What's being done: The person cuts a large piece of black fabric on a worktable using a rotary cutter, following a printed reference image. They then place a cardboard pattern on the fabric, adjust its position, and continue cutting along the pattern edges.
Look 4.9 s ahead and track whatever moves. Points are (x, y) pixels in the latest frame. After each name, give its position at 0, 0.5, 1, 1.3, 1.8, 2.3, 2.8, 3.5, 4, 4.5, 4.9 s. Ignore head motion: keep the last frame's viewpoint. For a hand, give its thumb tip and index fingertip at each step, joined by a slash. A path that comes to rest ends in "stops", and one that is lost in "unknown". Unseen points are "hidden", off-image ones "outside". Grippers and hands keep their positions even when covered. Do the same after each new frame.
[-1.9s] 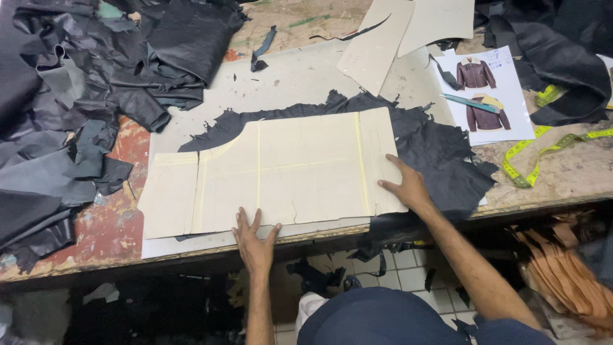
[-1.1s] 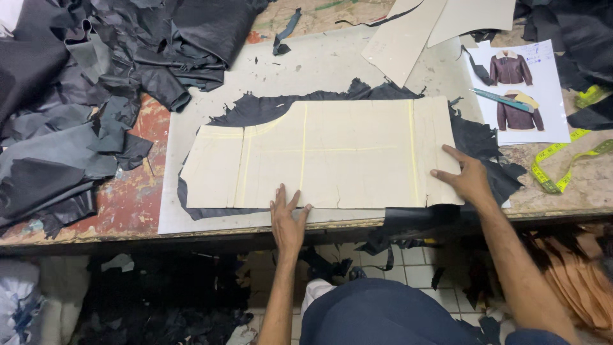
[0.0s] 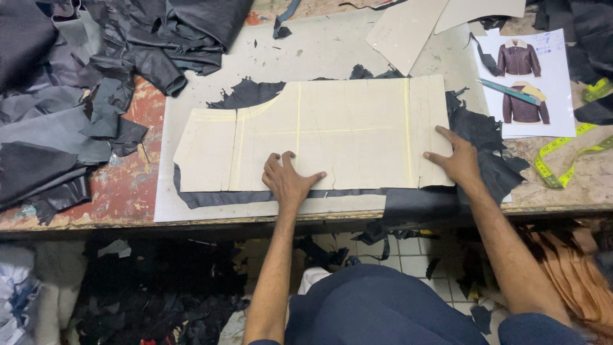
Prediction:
large cardboard pattern with yellow tape lines: (318, 137) (317, 139) (316, 142) (316, 143) (312, 160) (312, 162) (310, 163) (312, 159) (319, 157) (317, 149) (318, 147)
large ragged black leather hide: (476, 139) (476, 139) (476, 139) (476, 139) (476, 139) (338, 87) (339, 88) (348, 91) (361, 88) (351, 74) (353, 76)
left hand: (324, 175)/(291, 156) (327, 179)/(290, 152) (324, 181)/(289, 155) (312, 175)/(289, 152) (313, 187)/(300, 149) (390, 164)/(387, 122) (390, 168)/(388, 123) (392, 163)/(389, 117) (395, 152)/(390, 113) (297, 99)/(286, 84) (291, 91)/(288, 91)
right hand: (422, 155)/(436, 125) (422, 158)/(436, 130) (422, 162)/(438, 135) (423, 167)/(444, 134) (434, 180)/(445, 153) (366, 90)/(379, 78) (364, 86)/(364, 78) (382, 90)/(388, 84) (390, 86)/(389, 76) (306, 136)/(312, 109) (304, 138)/(310, 108)

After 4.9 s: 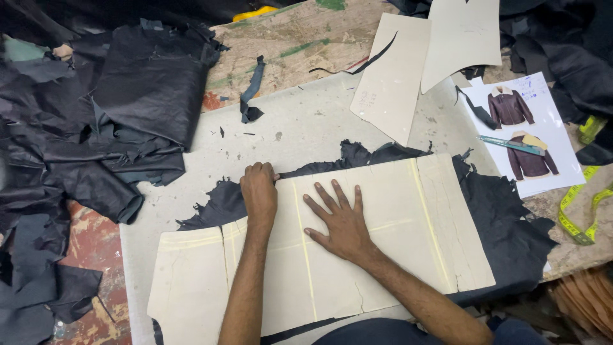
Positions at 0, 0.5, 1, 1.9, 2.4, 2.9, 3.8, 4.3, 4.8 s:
large cardboard pattern with yellow tape lines: (326, 241) (325, 247) (320, 240) (318, 240) (318, 237) (318, 238) (315, 226) stops
large ragged black leather hide: (350, 158) (349, 159) (348, 157) (494, 218) (494, 218) (494, 218) (501, 230) stops
left hand: (275, 175)/(272, 177) (269, 172)/(266, 172) (269, 174)/(275, 171) (337, 218)/(308, 172) (339, 214)/(307, 170) (332, 230)/(312, 166) stops
right hand: (306, 232)/(305, 197) (307, 232)/(307, 197) (303, 226)/(303, 191) (411, 288)/(400, 263) (426, 279)/(414, 265) (429, 280)/(415, 263) (358, 301)/(358, 296) (360, 302)/(359, 296) (354, 296)/(353, 292)

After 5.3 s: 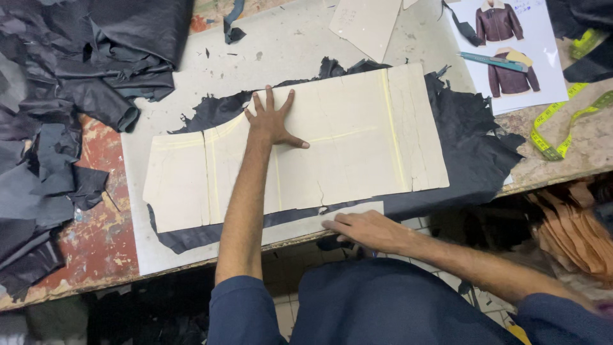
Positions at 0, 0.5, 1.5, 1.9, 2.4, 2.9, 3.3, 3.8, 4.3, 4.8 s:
large ragged black leather hide: (467, 144) (467, 144) (462, 143) (453, 146) (463, 144) stops
left hand: (308, 152)/(293, 89) (307, 151)/(291, 87) (309, 144)/(297, 98) (309, 142)/(299, 106) (313, 168)/(298, 100) (317, 168)/(296, 110) (233, 205)/(203, 205) (185, 210)/(154, 223) (172, 213)/(152, 226) (202, 216)/(198, 223)
right hand: (345, 229)/(331, 219) (373, 195)/(368, 183) (328, 214)/(330, 209) (340, 222)/(335, 218) (348, 202)/(339, 187) (358, 208)/(351, 183) (426, 184)/(439, 158) (428, 167)/(441, 141) (426, 157)/(435, 139) (428, 154)/(426, 127)

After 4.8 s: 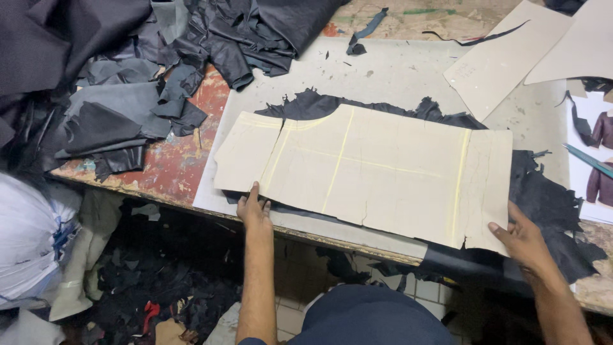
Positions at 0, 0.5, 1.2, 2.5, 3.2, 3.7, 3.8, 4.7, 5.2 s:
large cardboard pattern with yellow tape lines: (360, 169) (342, 206) (333, 164) (330, 168) (327, 164) (327, 162) (328, 162) (326, 165) (326, 168)
left hand: (257, 184)/(249, 189) (247, 241)/(244, 243) (251, 194)/(241, 201) (246, 196)/(236, 195) (247, 196)/(236, 196) (247, 194)/(237, 193) (247, 194)/(237, 193) (246, 195)/(235, 197) (244, 197)/(231, 196)
right hand: (489, 226)/(497, 201) (484, 241)/(489, 221) (464, 200)/(477, 177) (447, 217)/(468, 190) (448, 210)/(465, 184) (447, 205)/(462, 179) (447, 205)/(462, 179) (446, 209)/(460, 184) (444, 216)/(457, 194)

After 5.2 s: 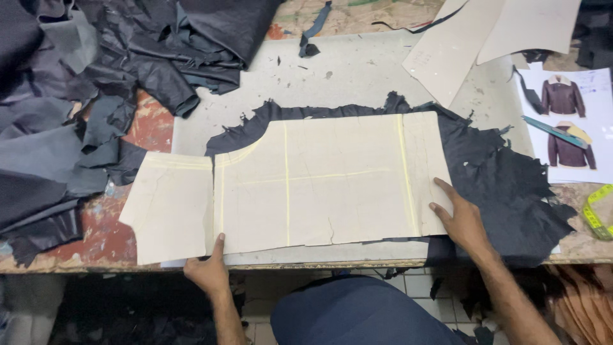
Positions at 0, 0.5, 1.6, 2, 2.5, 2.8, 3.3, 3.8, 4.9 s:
large cardboard pattern with yellow tape lines: (306, 184) (303, 184) (356, 186) (356, 183) (358, 183) (370, 189) (363, 185) (362, 180) (360, 172)
large ragged black leather hide: (488, 182) (488, 182) (488, 182) (488, 182) (488, 182) (488, 182) (488, 182) (362, 112) (371, 96)
left hand: (221, 235)/(205, 238) (219, 235)/(203, 235) (265, 221)/(246, 216) (266, 219)/(252, 218) (270, 223)/(261, 225) (280, 230)/(270, 232) (283, 176)/(263, 160) (320, 117)/(313, 114) (314, 114)/(312, 100)
right hand: (431, 206)/(438, 181) (429, 207)/(436, 181) (497, 226)/(525, 204) (492, 221)/(518, 202) (496, 223)/(522, 203) (509, 227)/(532, 208) (463, 215)/(480, 187) (331, 170)/(336, 136) (329, 147)/(337, 112)

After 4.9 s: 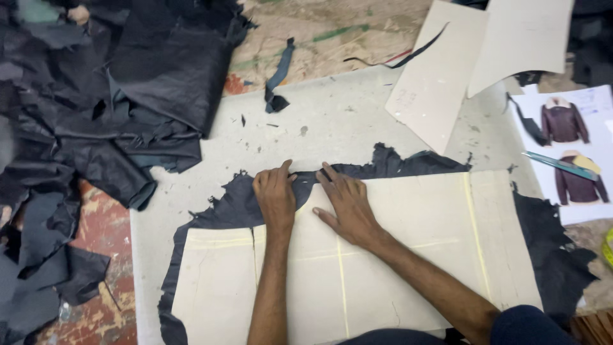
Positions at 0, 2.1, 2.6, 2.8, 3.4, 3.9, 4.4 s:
large cardboard pattern with yellow tape lines: (359, 257) hidden hidden (549, 2) (463, 29) (490, 36) (490, 36)
large ragged black leather hide: (359, 171) (584, 201) stops
right hand: (317, 215)/(321, 175) outside outside outside outside outside outside

